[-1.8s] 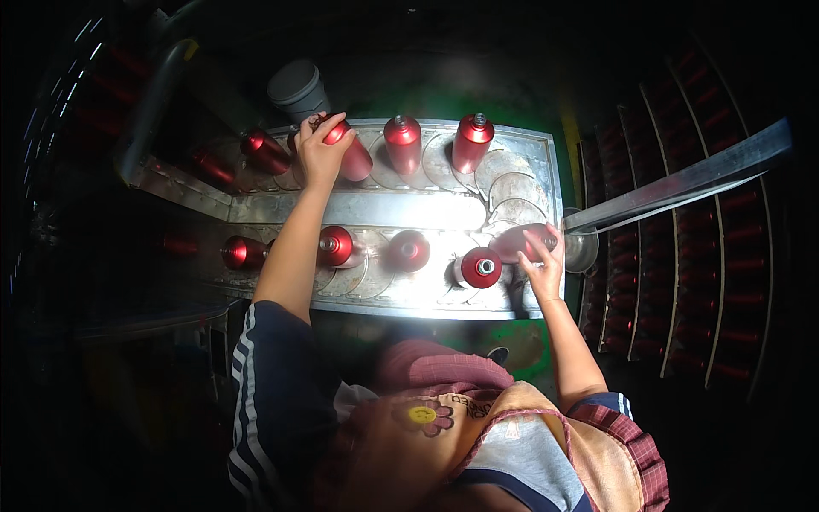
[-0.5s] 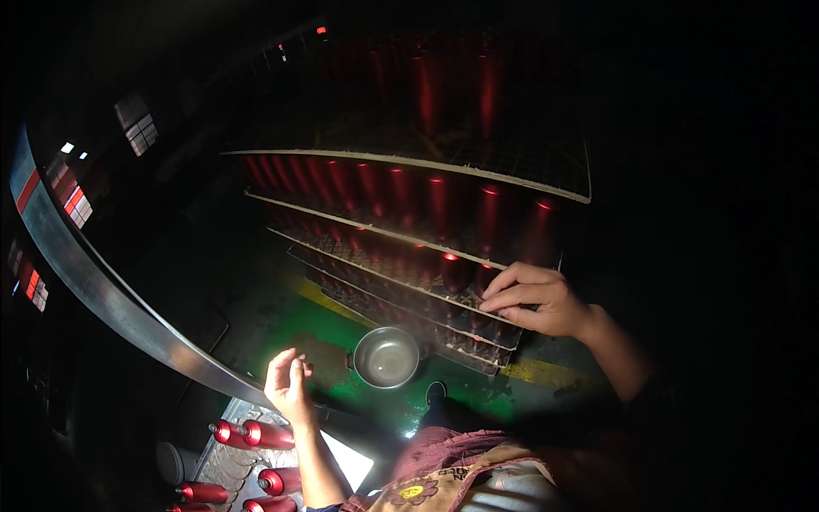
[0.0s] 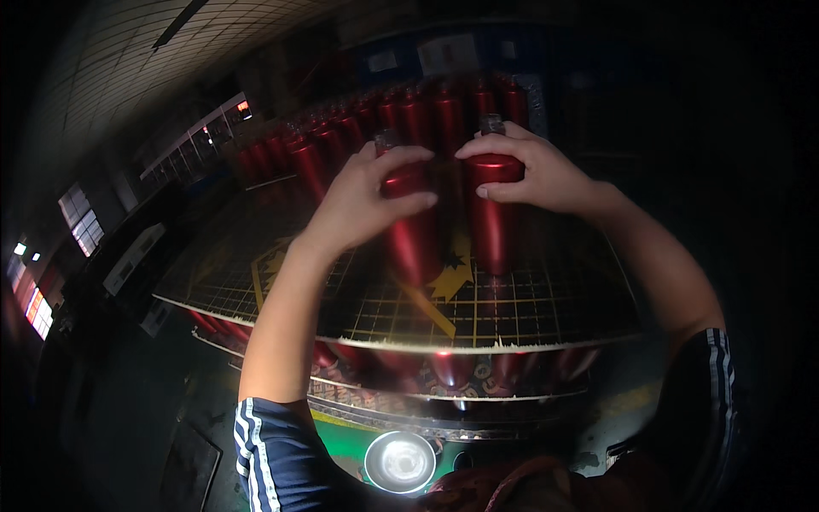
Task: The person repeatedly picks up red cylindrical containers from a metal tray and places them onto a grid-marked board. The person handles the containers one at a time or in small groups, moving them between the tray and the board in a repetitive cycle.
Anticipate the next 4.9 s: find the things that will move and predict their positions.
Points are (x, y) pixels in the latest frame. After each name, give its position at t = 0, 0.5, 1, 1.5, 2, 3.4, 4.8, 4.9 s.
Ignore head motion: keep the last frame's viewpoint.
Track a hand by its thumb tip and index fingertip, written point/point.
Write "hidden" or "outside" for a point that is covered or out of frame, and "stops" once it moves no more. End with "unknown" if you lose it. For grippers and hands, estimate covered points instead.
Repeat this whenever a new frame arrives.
red metal bottle: (409, 215) (380, 300) (303, 471) (304, 450) outside hidden hidden hidden
red metal bottle: (494, 201) (597, 265) (405, 501) (346, 412) (417, 485) outside hidden hidden
left hand: (430, 202)/(427, 153) (343, 277)/(302, 237) (264, 469)/(277, 452) (308, 450)/(324, 439) outside unknown
right hand: (483, 199)/(461, 157) (582, 295)/(596, 248) (462, 427)/(428, 395) (352, 417)/(332, 424) (408, 470)/(387, 483) outside (623, 170)/(613, 164) (620, 167)/(609, 161)

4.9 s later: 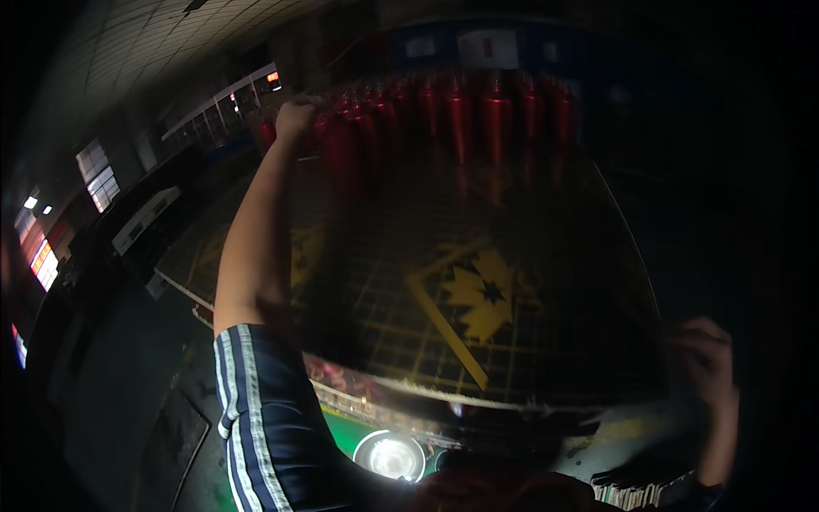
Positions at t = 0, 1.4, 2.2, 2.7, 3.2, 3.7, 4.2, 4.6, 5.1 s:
red metal bottle: (340, 154) (337, 171) (288, 291) (333, 329) (334, 299) (280, 348) (290, 464) (277, 455) outside
red metal bottle: hidden (372, 146) (354, 198) (421, 254) (409, 265) stops
red metal bottle: (461, 122) (457, 129) (543, 202) (545, 253) (526, 266) stops
red metal bottle: (496, 124) (512, 147) (615, 226) (627, 255) (617, 244) (661, 291) outside (340, 423) (426, 498)
left hand: (318, 106)/(319, 104) (361, 102)/(357, 107) (298, 125)/(302, 129) (433, 168)/(417, 177) (344, 193)/(337, 147) (239, 319)/(208, 275) (293, 495)/(311, 482) (282, 460)/(298, 454) outside
right hand: (684, 357)/(674, 348) (451, 91)/(460, 94) (561, 113)/(559, 119) (555, 158)/(544, 150) (613, 170)/(593, 122) (712, 279)/(715, 221) (421, 475)/(386, 468) (346, 435)/(324, 446) (409, 508)/outside

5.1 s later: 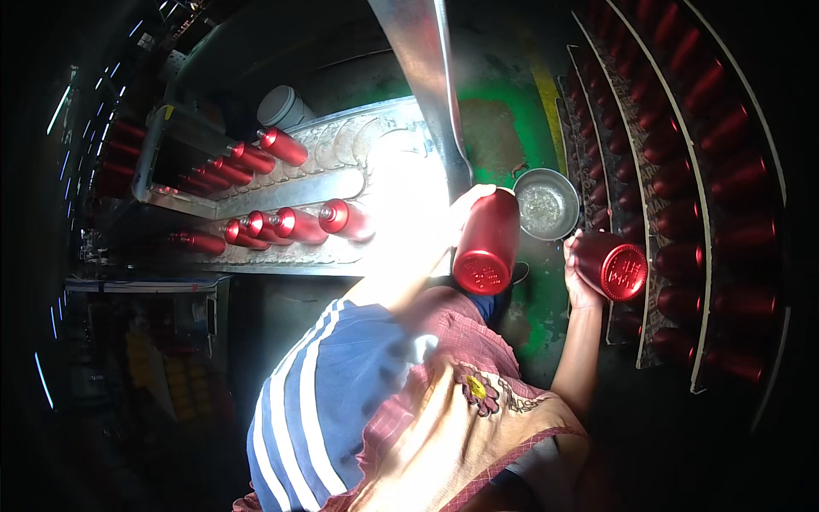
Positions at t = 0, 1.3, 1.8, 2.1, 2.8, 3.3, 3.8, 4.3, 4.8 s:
red metal bottle: (486, 241) (277, 222) hidden hidden hidden hidden hidden hidden hidden
red metal bottle: hidden hidden hidden hidden (658, 68) (554, 104) (509, 230) (281, 280) (250, 231)
red metal bottle: hidden hidden hidden hidden (760, 263) (646, 143) (613, 263) (482, 289) (285, 218)
red metal bottle: (607, 265) (301, 131) hidden hidden hidden hidden hidden hidden hidden
left hand: (474, 208)/(493, 217) (278, 224)/(283, 219) (557, 204)/(566, 206) unknown
right hand: (609, 252)/(595, 232) (295, 146)/(291, 130) (635, 325)/(637, 308) unknown

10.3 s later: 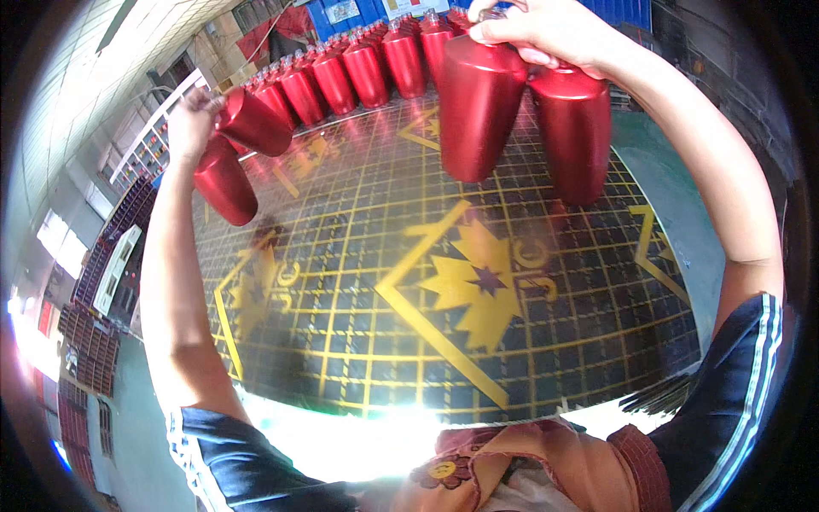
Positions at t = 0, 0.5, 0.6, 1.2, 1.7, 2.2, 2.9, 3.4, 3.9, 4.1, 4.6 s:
red metal bottle: (224, 180) (266, 318) (295, 330) (298, 298) (270, 354) (329, 443) outside outside outside outside hidden
red metal bottle: (255, 122) (373, 229) (390, 233) stops
red metal bottle: (480, 109) (515, 173) stops
red metal bottle: (572, 133) (627, 169) (626, 167) (611, 154) (688, 218) (430, 510) (463, 463) outside outside outside hidden
left hand: (221, 100)/(217, 105) (311, 122)/(303, 135) (346, 123)/(331, 134) (292, 211)/(253, 121) (239, 371)/(172, 326) (364, 475)/(381, 458) outside unknown
right hand: (482, 36)/(482, 29) (549, 89)/(538, 82) (562, 77)/(536, 66) (603, 113)/(582, 48) (711, 220)/(717, 127) (432, 492)/(403, 486) (443, 465)/(418, 489) outside outside outside (580, 502)/(570, 510)

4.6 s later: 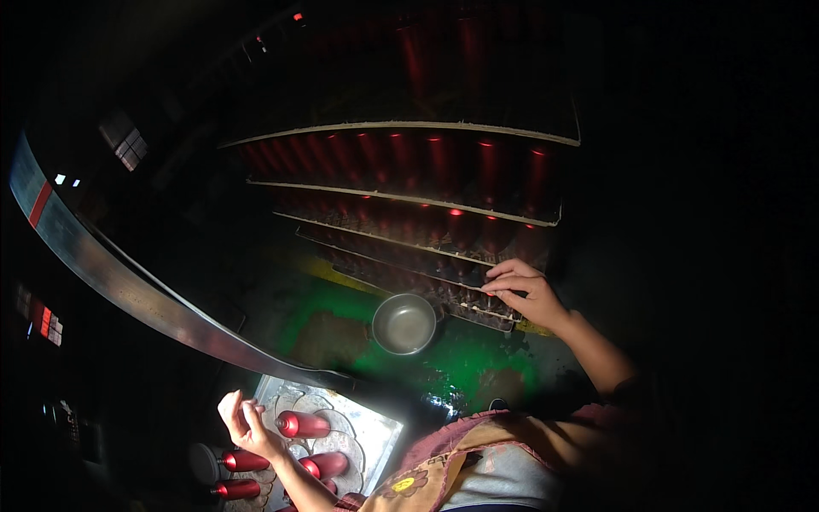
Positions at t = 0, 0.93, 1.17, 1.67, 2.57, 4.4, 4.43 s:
red metal bottle: (413, 61) (382, 77) (311, 193) (338, 283) outside hidden hidden
red metal bottle: (472, 54) (481, 57) (446, 175) (389, 229) (470, 392) hidden hidden
black board with yellow grid: (416, 90) (416, 90) (416, 90) hidden hidden (460, 109) (459, 108)
left hand: (237, 404)/(232, 394) (368, 52)/(356, 36) (262, 178)/(269, 168) (335, 280)/(351, 276) outside/(314, 509) (278, 138)/(296, 139) (279, 132)/(294, 135)
right hand: (498, 295)/(485, 287) (480, 46)/(480, 15) (495, 128)/(487, 90) (393, 210)/(369, 222) (465, 375)/(449, 378) (600, 75)/(612, 87) (597, 74)/(613, 83)

